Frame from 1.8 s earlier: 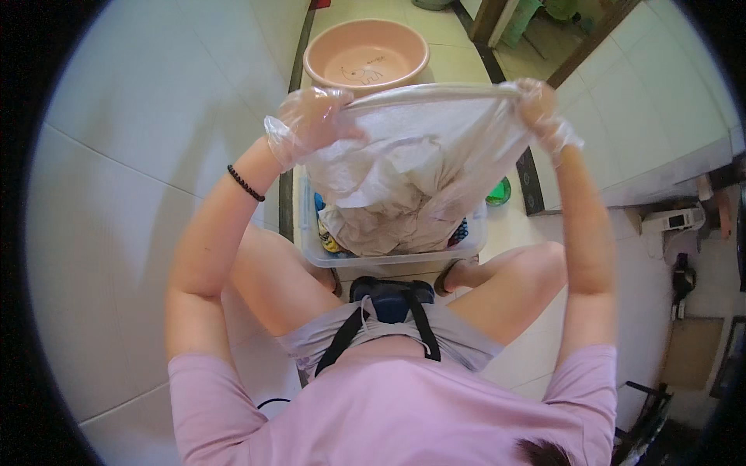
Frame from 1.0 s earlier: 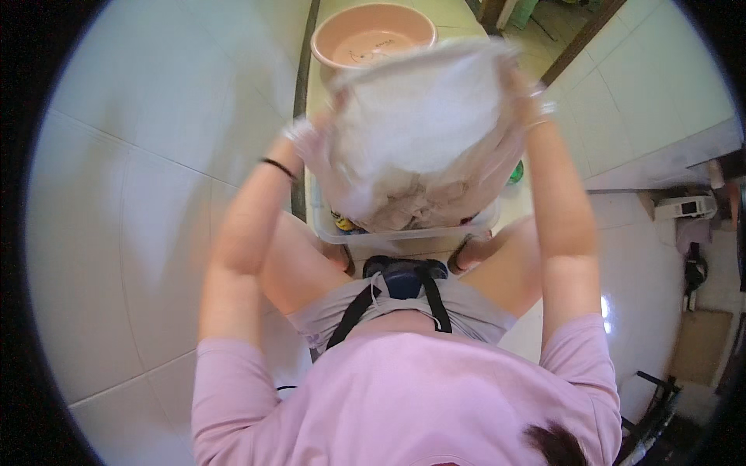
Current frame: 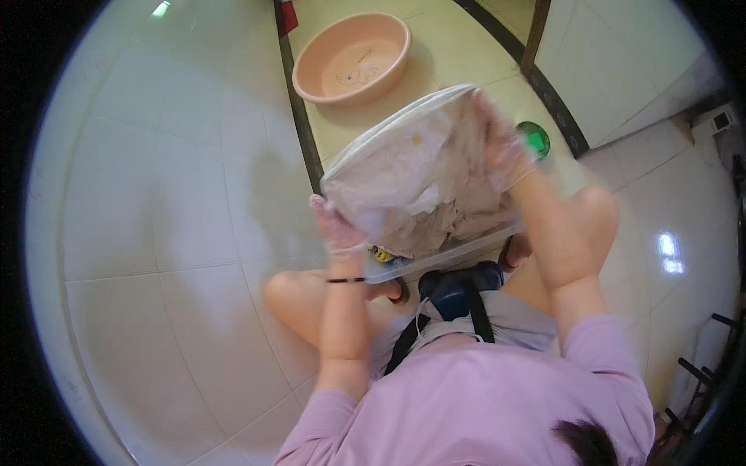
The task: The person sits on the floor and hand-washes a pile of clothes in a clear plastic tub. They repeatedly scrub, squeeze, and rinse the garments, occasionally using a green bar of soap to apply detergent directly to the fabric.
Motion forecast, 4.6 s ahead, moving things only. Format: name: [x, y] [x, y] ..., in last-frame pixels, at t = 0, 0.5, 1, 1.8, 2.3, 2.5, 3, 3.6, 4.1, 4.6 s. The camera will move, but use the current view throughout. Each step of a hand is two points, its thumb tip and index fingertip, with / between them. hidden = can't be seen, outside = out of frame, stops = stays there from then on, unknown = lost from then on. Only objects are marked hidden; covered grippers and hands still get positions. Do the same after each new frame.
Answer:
white garment: [420, 175] [452, 190] [452, 194] [420, 201] [441, 174] [453, 188] [458, 189] [455, 192] [447, 195] [421, 205]
left hand: [317, 194]/[343, 174] [406, 195]/[417, 184] [417, 199]/[421, 183] [346, 185]/[366, 173] [381, 178]/[400, 165] [375, 177]/[388, 177] [403, 183]/[419, 177] [400, 192]/[412, 188] [400, 183]/[421, 182] [318, 192]/[337, 176]
right hand: [454, 119]/[439, 111] [398, 206]/[407, 203] [396, 214]/[398, 205] [420, 200]/[416, 190] [459, 151]/[448, 127] [383, 218]/[385, 196] [424, 180]/[431, 175] [396, 215]/[401, 203] [442, 163]/[439, 163] [447, 217]/[443, 191]

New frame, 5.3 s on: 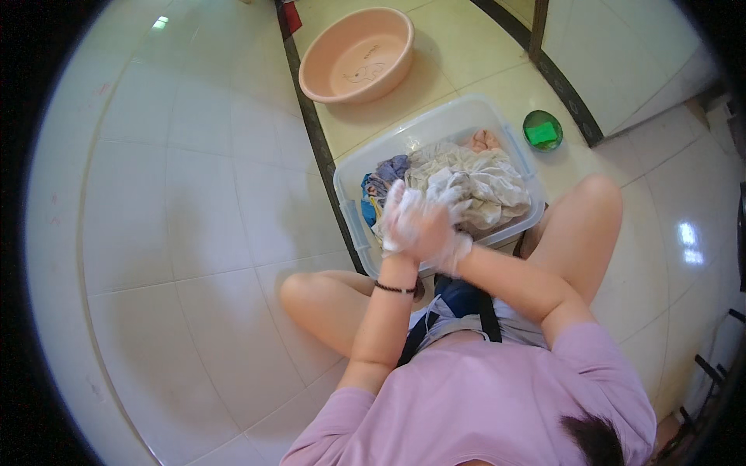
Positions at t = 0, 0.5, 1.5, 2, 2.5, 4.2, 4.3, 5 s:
white garment: [457, 190] [453, 197] [440, 194] [428, 203] [447, 193] [440, 201] [438, 202] [428, 206]
left hand: [396, 196]/[407, 183] [390, 183]/[406, 190] [363, 174]/[372, 173] [403, 194]/[396, 187] [431, 200]/[421, 180] [423, 197]/[430, 181] [422, 201]/[428, 185] [401, 191]/[396, 177]
right hand: [392, 225]/[396, 220] [420, 179]/[428, 173] [406, 275]/[403, 262] [433, 196]/[425, 171] [392, 223]/[396, 216] [425, 187]/[433, 182] [419, 188]/[425, 186] [445, 154]/[435, 148]

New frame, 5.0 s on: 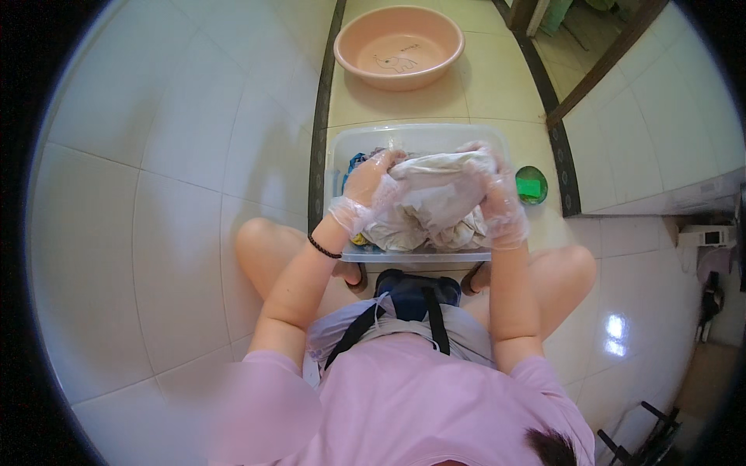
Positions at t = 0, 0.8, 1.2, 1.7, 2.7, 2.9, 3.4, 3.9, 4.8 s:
white garment: [429, 200] [437, 206] [403, 200] [411, 203] [420, 195] [419, 182] [442, 195] stops
left hand: [407, 177]/[405, 162] [419, 188]/[425, 190] [317, 171]/[320, 130] [349, 167]/[343, 169] [371, 158]/[385, 152] [364, 174]/[367, 146] [416, 192]/[418, 178] [405, 170]/[430, 176] [396, 162]/[414, 160]
right hand: [471, 161]/[463, 152] [398, 204]/[404, 195] [431, 224]/[433, 216] [438, 204]/[446, 179] [418, 230]/[414, 196] [459, 174]/[458, 158] [401, 187]/[404, 170] [423, 174]/[428, 166] [441, 166]/[443, 155]

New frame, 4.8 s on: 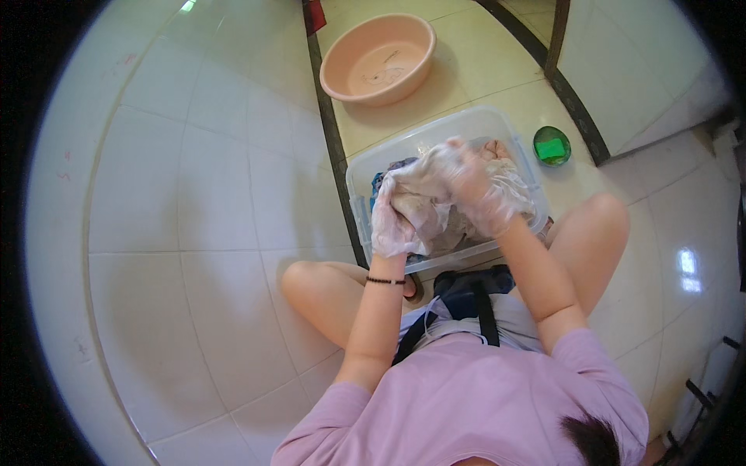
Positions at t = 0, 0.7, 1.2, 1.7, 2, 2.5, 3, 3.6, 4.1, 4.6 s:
white garment: [443, 196] [455, 197] [435, 208] [418, 209] [433, 198] [435, 195] [452, 202] [434, 207] [421, 199] [459, 195]
left hand: [391, 180]/[408, 171] [441, 211]/[434, 186] [377, 188]/[397, 183] [320, 191]/[334, 195] [391, 224]/[400, 200] [371, 199]/[384, 187] [364, 200]/[361, 199] [384, 221]/[384, 221] [351, 192]/[367, 186] [407, 205]/[407, 185]
right hand: [432, 168]/[432, 156] [422, 184]/[427, 181] [449, 160]/[458, 152] [460, 191]/[460, 169] [464, 135]/[461, 116] [467, 139]/[461, 129] [406, 214]/[403, 204] [437, 249]/[431, 226] [438, 172]/[435, 155] [391, 221]/[399, 204]

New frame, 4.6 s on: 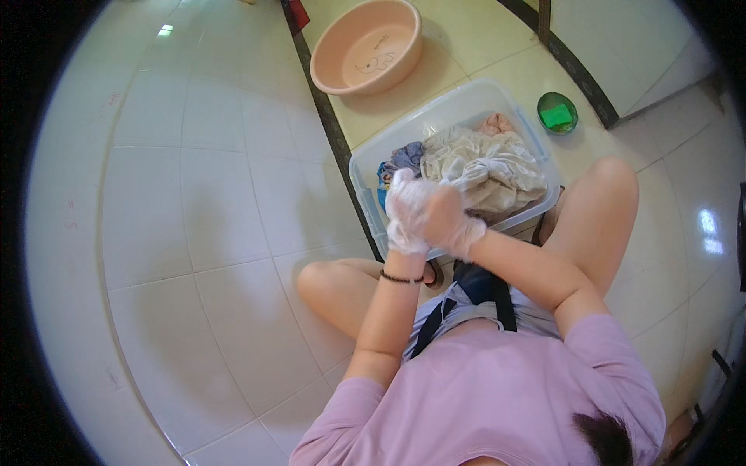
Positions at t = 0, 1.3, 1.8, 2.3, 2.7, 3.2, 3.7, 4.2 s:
white garment: [469, 175] [462, 177] [471, 177] [475, 178] [465, 185] [440, 180] [468, 182] [468, 180]
left hand: [415, 191]/[414, 170] [383, 176]/[400, 161] [413, 176]/[429, 167] [404, 195]/[419, 179] [406, 176]/[428, 165] [374, 194]/[371, 180] [403, 183]/[415, 167] [411, 184]/[430, 177]
right hand: [400, 209]/[408, 191] [386, 219]/[378, 204] [421, 175]/[423, 163] [399, 198]/[407, 198] [432, 145]/[433, 139] [458, 133]/[453, 124] [399, 209]/[405, 193] [424, 171]/[436, 164]

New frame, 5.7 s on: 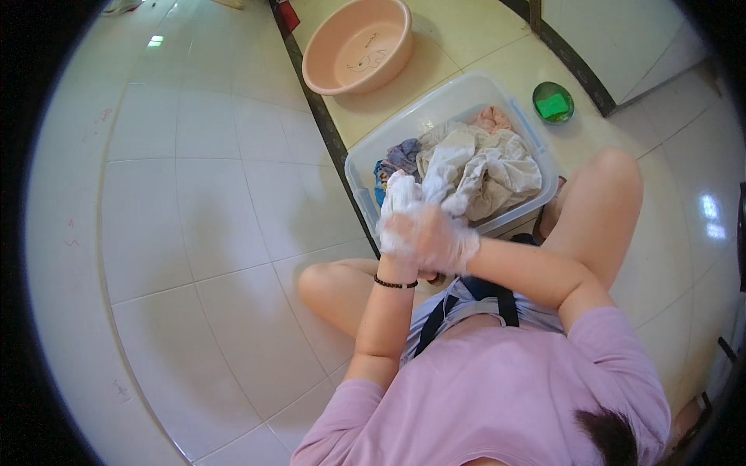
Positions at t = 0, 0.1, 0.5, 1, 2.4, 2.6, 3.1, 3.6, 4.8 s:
white garment: [466, 175] [469, 172] [428, 192] [442, 169] [473, 168] [482, 170] [486, 189] [473, 178] [471, 182]
left hand: [405, 187]/[419, 170] [405, 186]/[421, 170] [290, 198]/[317, 175] [378, 165]/[378, 151] [453, 150]/[456, 137] [463, 141]/[462, 141] [458, 146]/[457, 150] [441, 165]/[444, 169] [441, 147]/[436, 157]
right hand: [391, 218]/[392, 201] [407, 187]/[411, 173] [448, 196]/[446, 180] [492, 82]/[503, 85] [487, 127]/[495, 128] [485, 124]/[492, 112] [490, 140]/[495, 143] [495, 155]/[499, 136] [459, 139]/[481, 118]

